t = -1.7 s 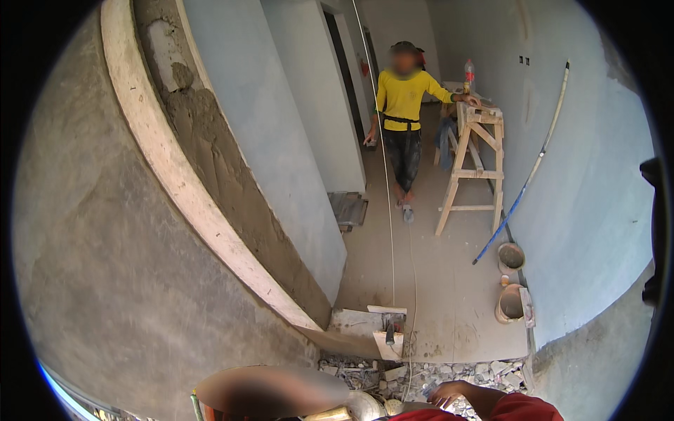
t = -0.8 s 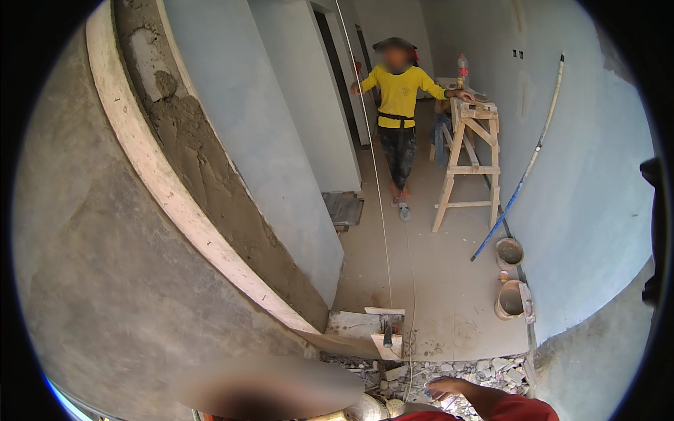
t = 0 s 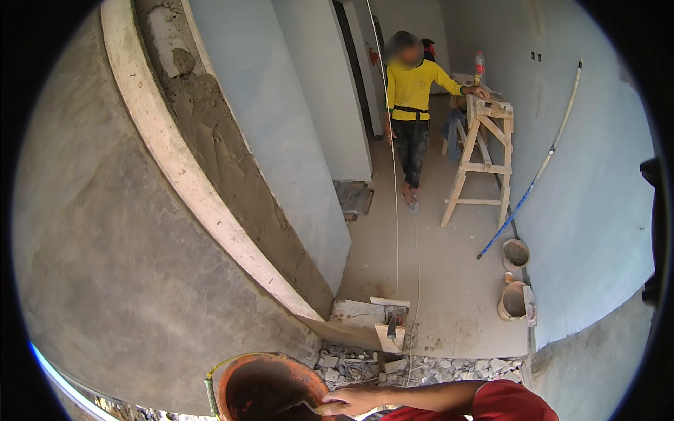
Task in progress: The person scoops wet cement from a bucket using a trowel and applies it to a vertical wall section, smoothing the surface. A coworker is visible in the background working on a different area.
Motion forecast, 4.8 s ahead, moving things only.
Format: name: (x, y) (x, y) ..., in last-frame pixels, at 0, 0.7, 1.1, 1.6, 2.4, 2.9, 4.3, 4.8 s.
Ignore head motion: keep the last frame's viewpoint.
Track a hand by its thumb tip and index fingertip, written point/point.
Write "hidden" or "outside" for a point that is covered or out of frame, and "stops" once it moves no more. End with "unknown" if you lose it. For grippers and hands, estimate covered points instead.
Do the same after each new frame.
orange cement bucket: (274, 392) (269, 404) (267, 410) (268, 411) (275, 412) (277, 412) (272, 411) (280, 411)
wooden-handled steel trowel: (300, 406) (300, 406) (280, 390) (279, 406) (285, 388) (304, 413) (296, 382) (305, 381)
left hand: outside/(220, 412) outside/(234, 413) outside/(238, 417) outside outside outside outside outside
right hand: (325, 409)/(324, 401) (346, 414)/(336, 401) (288, 393)/(298, 400) (302, 412)/(308, 407) (312, 408)/(323, 402) (316, 416)/(327, 410) (323, 391)/(318, 380) (329, 383)/(334, 379)

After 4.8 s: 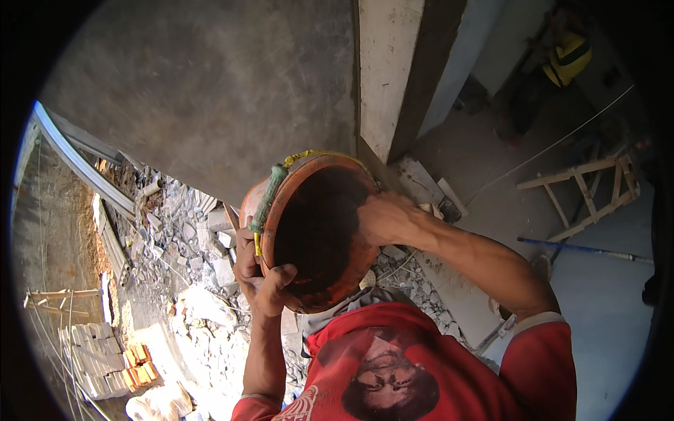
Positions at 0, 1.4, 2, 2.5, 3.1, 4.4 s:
orange cement bucket: (314, 232) (307, 234) (293, 227) (307, 209) (308, 207) (305, 225)
wooden-handled steel trowel: (348, 210) (325, 226) (332, 152) (339, 188) (323, 223) (428, 225)
left hand: (288, 275)/(279, 239) (275, 276)/(262, 238) (242, 252)/(225, 216) (254, 253)/(230, 213) (252, 246)/(229, 208) (251, 261)/(230, 223)
right hand: (371, 230)/(377, 229) (365, 252)/(367, 239) (393, 212)/(412, 186) (367, 242)/(376, 220) (345, 260)/(352, 241) (418, 262)/(423, 269)

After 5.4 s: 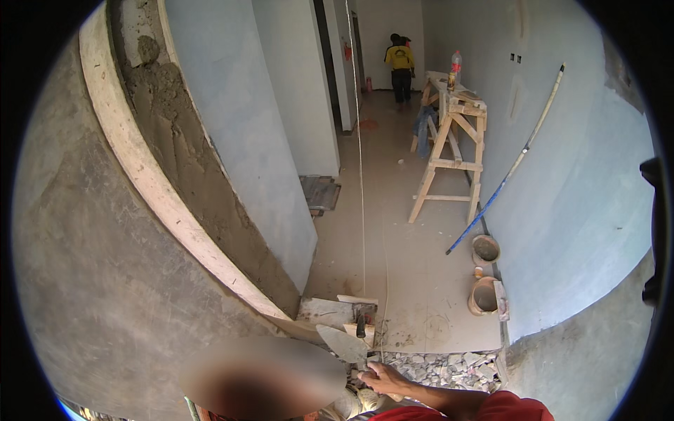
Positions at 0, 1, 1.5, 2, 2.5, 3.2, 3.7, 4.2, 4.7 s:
orange cement bucket: (251, 398) (245, 401) (243, 394) (225, 374) (193, 354) (163, 336) (114, 303) (84, 281) (81, 281)
wooden-handled steel trowel: (345, 345) (342, 348) (316, 347) (192, 297) (128, 269) (190, 317) (198, 310) (155, 326) (139, 311)
left hand: outside outside outside/(197, 420) outside/(186, 406) (162, 404)/(159, 394) (114, 354)/(122, 351) (80, 330)/(79, 314) (63, 307)/(64, 294) (64, 305)/(64, 291)
right hand: (359, 376)/(368, 374) (353, 379)/(358, 377) (334, 378)/(349, 377) (218, 336)/(220, 322) (147, 306)/(153, 291) (226, 342)/(249, 339) (232, 315)/(261, 319) (176, 322)/(203, 318) (153, 315)/(174, 314)

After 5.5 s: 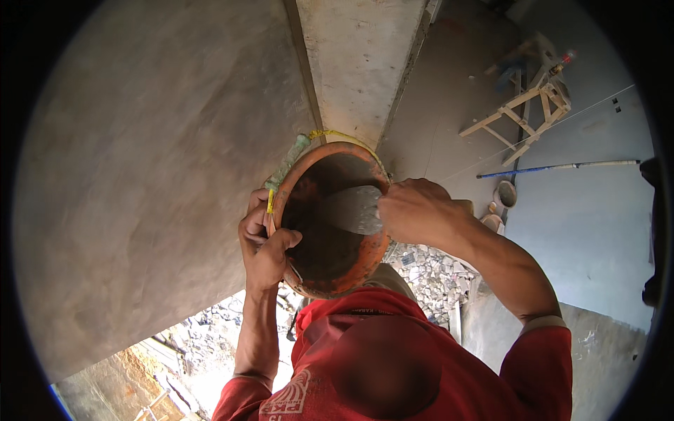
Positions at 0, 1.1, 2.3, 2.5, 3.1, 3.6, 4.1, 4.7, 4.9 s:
orange cement bucket: (327, 219) (333, 208) (340, 215) (333, 213) (316, 222) (306, 221) (298, 223) stops
wooden-handled steel trowel: (354, 210) (345, 228) (340, 254) (337, 262) (422, 158) (586, 135) (474, 35) (404, 56) (385, 75)
left hand: (293, 236)/(287, 225) (291, 236)/(285, 216) (296, 231)/(292, 214) (289, 231)/(286, 214) (268, 235)/(262, 223) (256, 237)/(248, 228) (251, 243)/(245, 230) stops
right hand: (390, 227)/(397, 227) (396, 234)/(400, 222) (388, 261)/(395, 258) (391, 267)/(401, 268) (443, 254)/(432, 218) (507, 155)/(537, 149) (426, 113)/(443, 86) (414, 93)/(398, 108) (397, 115)/(381, 129)

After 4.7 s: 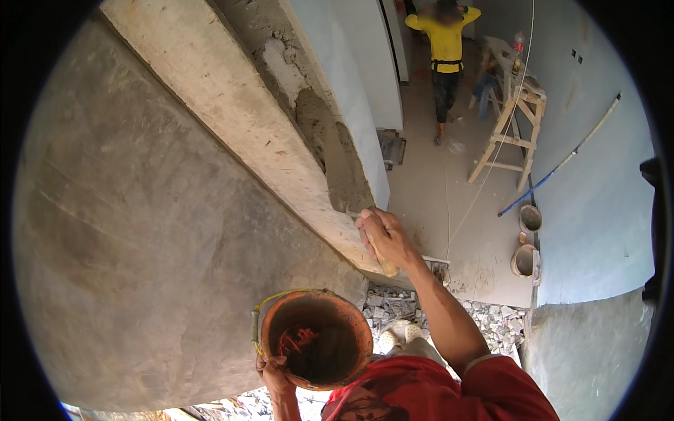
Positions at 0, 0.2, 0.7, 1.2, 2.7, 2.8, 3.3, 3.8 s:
wooden-handled steel trowel: (347, 179) (340, 202) (347, 172) (365, 218) (346, 354) (340, 358) (347, 321) (534, 145)
left hand: (280, 362)/(271, 348) (281, 362)/(273, 351) (280, 361)/(274, 353) (282, 362)/(274, 356) (295, 358)/(288, 350) (295, 358)/(289, 350) (278, 355)/(270, 341) (276, 354)/(268, 343)
right hand: (365, 213)/(360, 229) (360, 236)/(354, 251) (369, 217)/(363, 234) (386, 252)/(380, 268) (373, 360)/(379, 352) (370, 364)/(378, 359) (401, 349)/(390, 348) (461, 232)/(485, 192)

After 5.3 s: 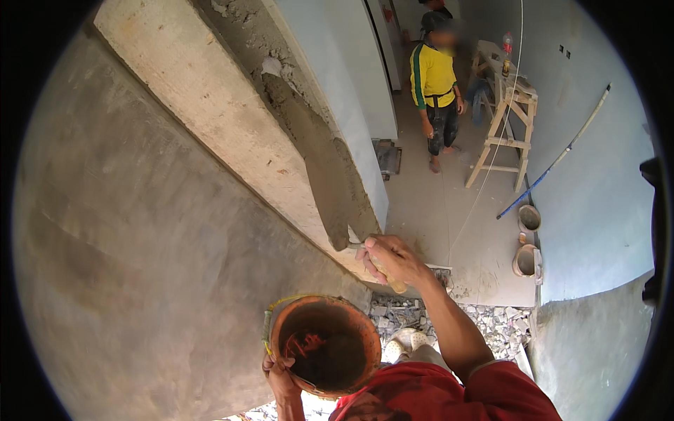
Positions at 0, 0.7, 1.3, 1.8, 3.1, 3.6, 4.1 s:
wooden-handled steel trowel: (332, 205) (313, 182) (324, 170) (359, 277) (358, 331) (501, 120) (408, 117)
right hand: (369, 240)/(362, 258) (353, 217)/(348, 244) (364, 207)/(358, 226) (395, 300)/(395, 312) (415, 351)/(405, 351) (428, 193)/(451, 169) (391, 185)/(393, 163)

